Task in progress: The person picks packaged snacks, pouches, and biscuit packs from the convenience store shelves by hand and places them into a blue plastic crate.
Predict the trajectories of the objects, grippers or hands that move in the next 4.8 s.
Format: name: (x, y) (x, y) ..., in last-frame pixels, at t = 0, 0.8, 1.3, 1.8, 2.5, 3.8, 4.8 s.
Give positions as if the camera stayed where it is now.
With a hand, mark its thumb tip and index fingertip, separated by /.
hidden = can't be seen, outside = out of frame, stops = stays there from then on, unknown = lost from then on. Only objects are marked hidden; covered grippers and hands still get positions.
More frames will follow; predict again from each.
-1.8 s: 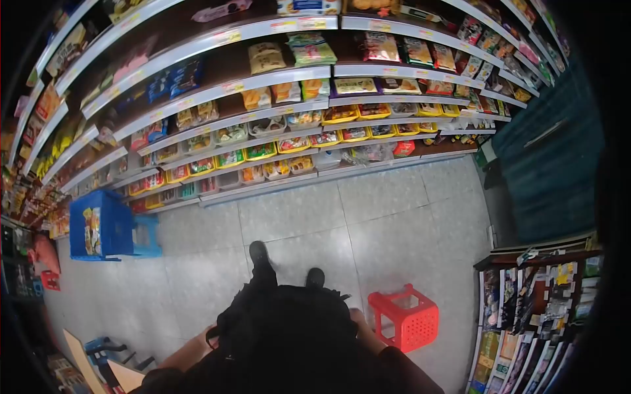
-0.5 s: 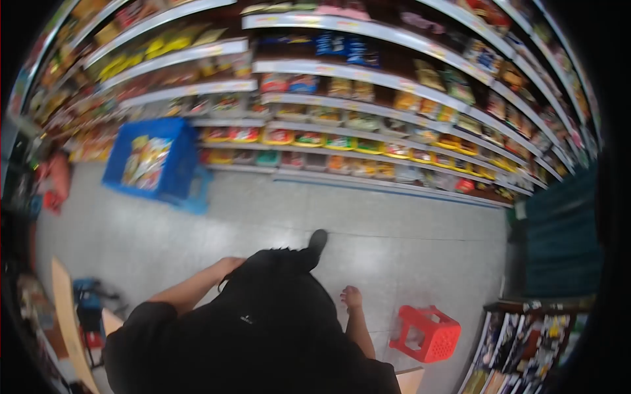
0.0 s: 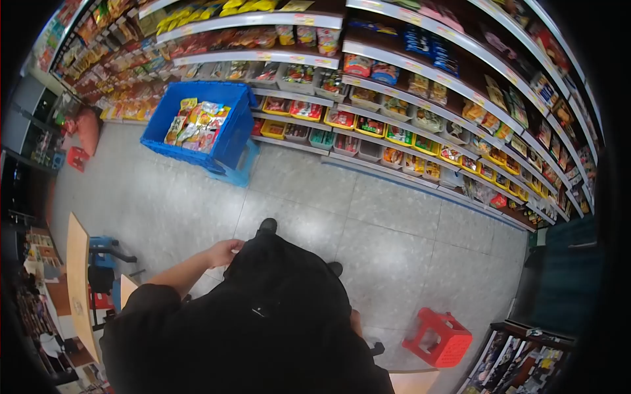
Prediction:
left hand: (241, 259)/(249, 250) (193, 217)/(196, 214) (194, 215)/(196, 213) (228, 221)/(233, 215) (306, 215)/(306, 214) (438, 192)/(435, 193) (539, 189)/(536, 187)
right hand: (344, 311)/(344, 314) (294, 267)/(296, 270) (290, 272)/(291, 274) (332, 285)/(328, 287) (382, 283)/(379, 285) (454, 286)/(450, 287) (509, 266)/(506, 269)

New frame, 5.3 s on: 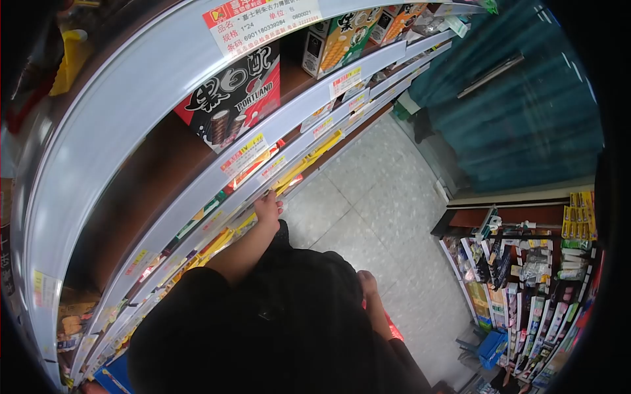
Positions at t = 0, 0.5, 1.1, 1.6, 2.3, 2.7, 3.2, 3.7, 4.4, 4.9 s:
tan snack pouch with red print: hidden hidden (316, 264) (313, 352) outside outside outside outside outside outside
left hand: (274, 191)/(272, 190) (277, 181)/(275, 182) (293, 269)/(292, 257) (295, 356)/(295, 345) outside outside outside outside outside outside
right hand: (361, 273)/(357, 274) (375, 267)/(372, 269) (373, 265)/(369, 266) (324, 322)/(316, 324) outside/(253, 393) outside outside outside outside outside

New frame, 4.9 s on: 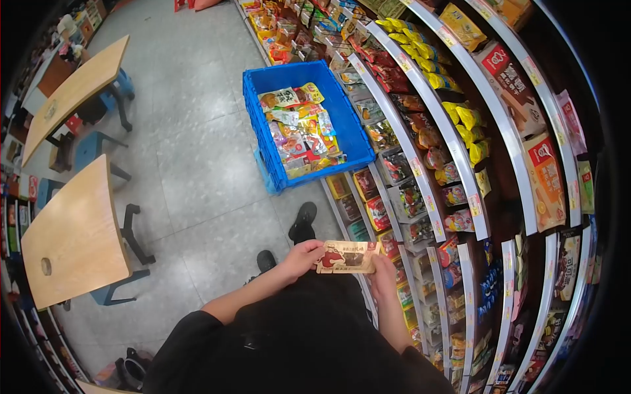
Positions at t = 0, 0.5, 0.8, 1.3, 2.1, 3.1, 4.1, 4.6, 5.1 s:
tan snack pouch with red print: (348, 257) (331, 187) (323, 142) (347, 127) (340, 135) (304, 152) (308, 169) hidden hidden
left hand: (325, 249)/(331, 249) (309, 189)/(308, 184) (307, 145)/(302, 142) (322, 162)/(316, 159) (304, 145)/(303, 142) (297, 172)/(294, 174) (273, 226)/(275, 218) (295, 260)/(293, 258) (358, 318)/(353, 319)
right hand: (376, 257)/(371, 256) (352, 189)/(347, 188) (336, 147)/(335, 144) (356, 135)/(356, 134) (352, 142)/(351, 141) (306, 164)/(306, 164) (242, 338)/(241, 339) (308, 347)/(307, 345) (264, 373)/(261, 372)

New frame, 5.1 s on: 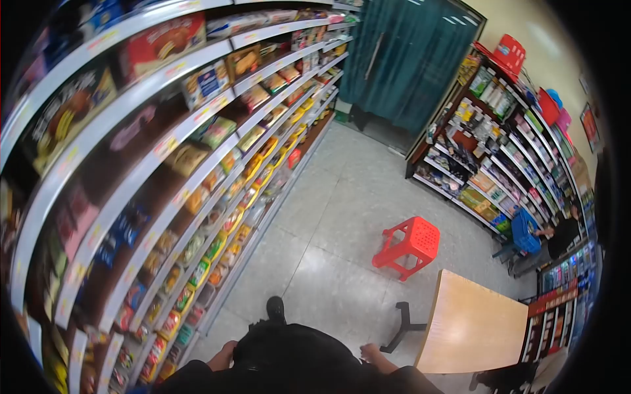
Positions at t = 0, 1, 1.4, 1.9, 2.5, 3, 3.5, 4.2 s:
tan snack pouch with green print: hidden (309, 84) (309, 84) (309, 84) hidden hidden (336, 78) (348, 105)
left hand: (240, 340)/(244, 343) (274, 254)/(269, 256) (309, 179)/(308, 184) (284, 208)/(279, 211) (306, 105)/(301, 108) (305, 104)/(305, 107) (328, 99)/(324, 99) (339, 125)/(339, 126)
right hand: (358, 354)/(359, 354) (379, 241)/(381, 245) (377, 184)/(379, 186) (389, 199)/(390, 204) (367, 141)/(371, 145) (376, 146)/(377, 146) (340, 99)/(339, 105) (341, 113)/(339, 117)

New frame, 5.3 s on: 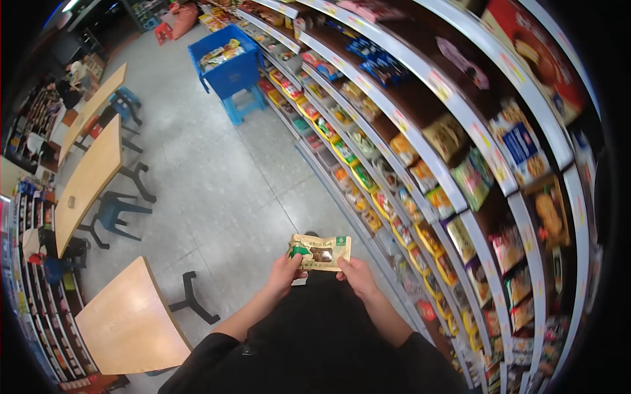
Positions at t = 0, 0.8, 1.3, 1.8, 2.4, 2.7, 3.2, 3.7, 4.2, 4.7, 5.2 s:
tan snack pouch with green print: (319, 252) (283, 144) (232, 107) (218, 102) (213, 72) (218, 64) (228, 59) (243, 69) (249, 70) (243, 63) (242, 66)
left hand: (299, 255)/(305, 254) (265, 148)/(271, 152) (213, 100)/(220, 104) (199, 93)/(204, 95) (199, 66)/(203, 69) (204, 56)/(207, 58) (215, 56)/(215, 57) (230, 61)/(232, 62) (231, 64)/(234, 63) (224, 57)/(226, 57) (186, 71)/(187, 74)
right hand: (340, 260)/(334, 265) (303, 142)/(298, 147) (243, 93)/(240, 96) (226, 85)/(223, 92) (220, 58)/(218, 62) (227, 50)/(227, 52) (233, 41)/(234, 41) (233, 60)/(240, 59) (230, 64)/(239, 62) (225, 57)/(231, 54) (210, 137)/(212, 143)

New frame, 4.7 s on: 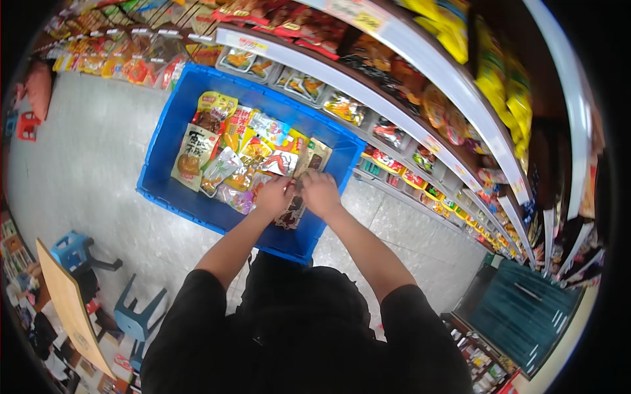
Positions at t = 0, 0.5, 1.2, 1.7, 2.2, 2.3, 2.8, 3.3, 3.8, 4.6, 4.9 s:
left hand: (291, 187)/(290, 181) (269, 278)/(267, 274) (268, 315)/(264, 308) (214, 304)/(214, 303) (189, 272)/(190, 269) (187, 264)/(189, 260) (193, 266)/(194, 269) (216, 276)/(217, 274) (256, 297)/(255, 296) (260, 294)/(259, 291) (269, 291)/(263, 288)
right hand: (306, 192)/(306, 175) (359, 286)/(361, 286) (334, 316)/(334, 314) (341, 319)/(341, 317) (307, 315)/(307, 313) (304, 316)/(305, 314) (300, 325)/(301, 323) (306, 323)/(306, 321) (336, 321)/(333, 320) (334, 310)/(333, 307) (345, 315)/(341, 315)

